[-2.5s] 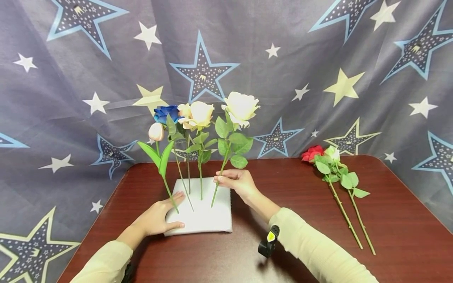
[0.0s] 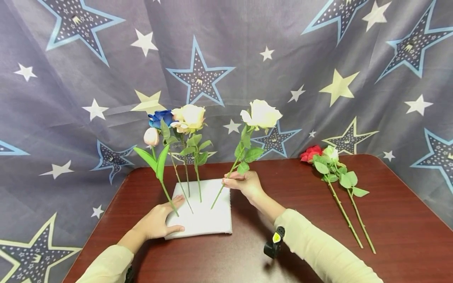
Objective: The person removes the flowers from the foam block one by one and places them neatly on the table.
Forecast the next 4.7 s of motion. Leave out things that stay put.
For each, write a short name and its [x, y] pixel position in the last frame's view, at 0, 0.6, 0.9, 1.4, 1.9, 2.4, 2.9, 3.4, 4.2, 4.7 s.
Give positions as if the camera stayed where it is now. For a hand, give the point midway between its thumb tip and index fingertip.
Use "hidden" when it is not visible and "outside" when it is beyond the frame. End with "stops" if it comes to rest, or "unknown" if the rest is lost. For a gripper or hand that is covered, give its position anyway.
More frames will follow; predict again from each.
cream-white rose with leafy green stem: [239, 156] [240, 155] [244, 152] [257, 150] [280, 155] [288, 164] [296, 174] [299, 178] [312, 187] [310, 195]
right hand: [221, 179] [222, 177] [225, 173] [237, 172] [260, 175] [274, 182] [287, 190] [293, 194] [309, 200] [309, 208]

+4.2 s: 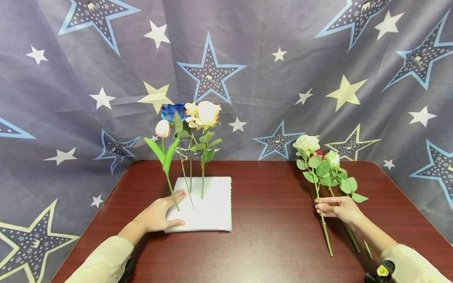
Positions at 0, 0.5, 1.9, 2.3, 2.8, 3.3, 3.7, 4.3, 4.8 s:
cream-white rose with leafy green stem: [316, 189] [314, 197] stops
large peach rose with leafy green stem: [205, 152] [205, 152] [205, 152] [205, 152] [205, 152] [205, 152] [204, 152] [206, 152] [214, 152]
right hand: [310, 202] [310, 209] [306, 193] [277, 186] [243, 178] [215, 175] [200, 172] [198, 173] [203, 172]

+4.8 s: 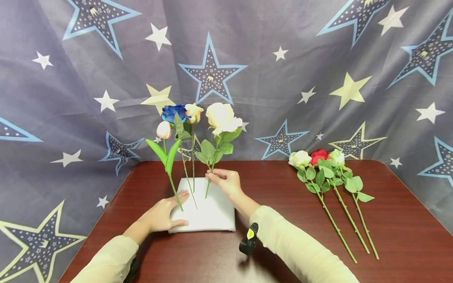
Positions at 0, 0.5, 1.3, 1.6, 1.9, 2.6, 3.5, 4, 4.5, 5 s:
large peach rose with leafy green stem: [216, 153] [219, 153] [217, 154] [219, 155] [222, 152] [242, 167] [270, 178] [284, 185] [291, 190] [292, 191]
right hand: [205, 172] [206, 172] [206, 175] [207, 173] [212, 171] [234, 182] [263, 194] [277, 197] [283, 200] [289, 199]

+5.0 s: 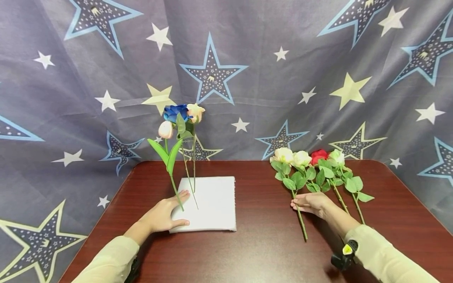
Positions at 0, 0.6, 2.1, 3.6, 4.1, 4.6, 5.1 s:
blue rose with thin stem: [185, 157] [185, 157] [185, 157] [200, 158] [205, 159] [205, 158] [212, 159]
right hand: [289, 200] [294, 192] [203, 172] [192, 174] [196, 173] [198, 173] [202, 172]

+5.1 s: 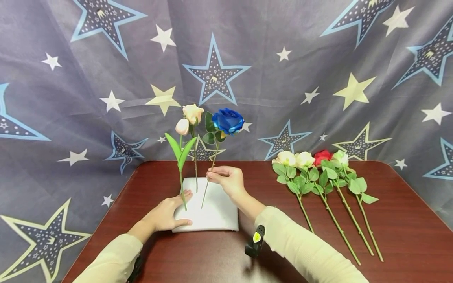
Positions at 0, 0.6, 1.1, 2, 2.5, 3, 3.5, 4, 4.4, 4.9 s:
blue rose with thin stem: [214, 159] [218, 158] [228, 153] [255, 184] [264, 189] [269, 191] [278, 197] stops
right hand: [205, 172] [207, 169] [217, 163] [249, 182] [258, 192] [264, 196] [271, 199] [272, 195] [271, 185] [247, 179]

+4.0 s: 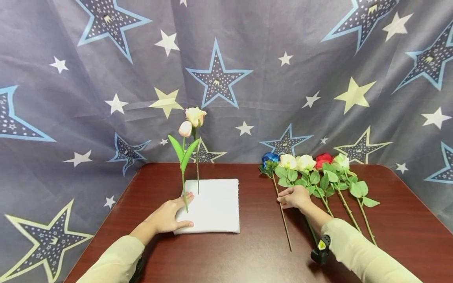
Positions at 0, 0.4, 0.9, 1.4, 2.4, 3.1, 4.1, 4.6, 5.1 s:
small peach rose with thin dark stem: [197, 152] [197, 152] [197, 152] [197, 152] [199, 154] [210, 157] [201, 162] [217, 157] [233, 165]
right hand: [273, 197] [272, 187] [249, 181] [219, 175] [193, 168] [199, 172] [194, 175] [208, 163] [226, 169]

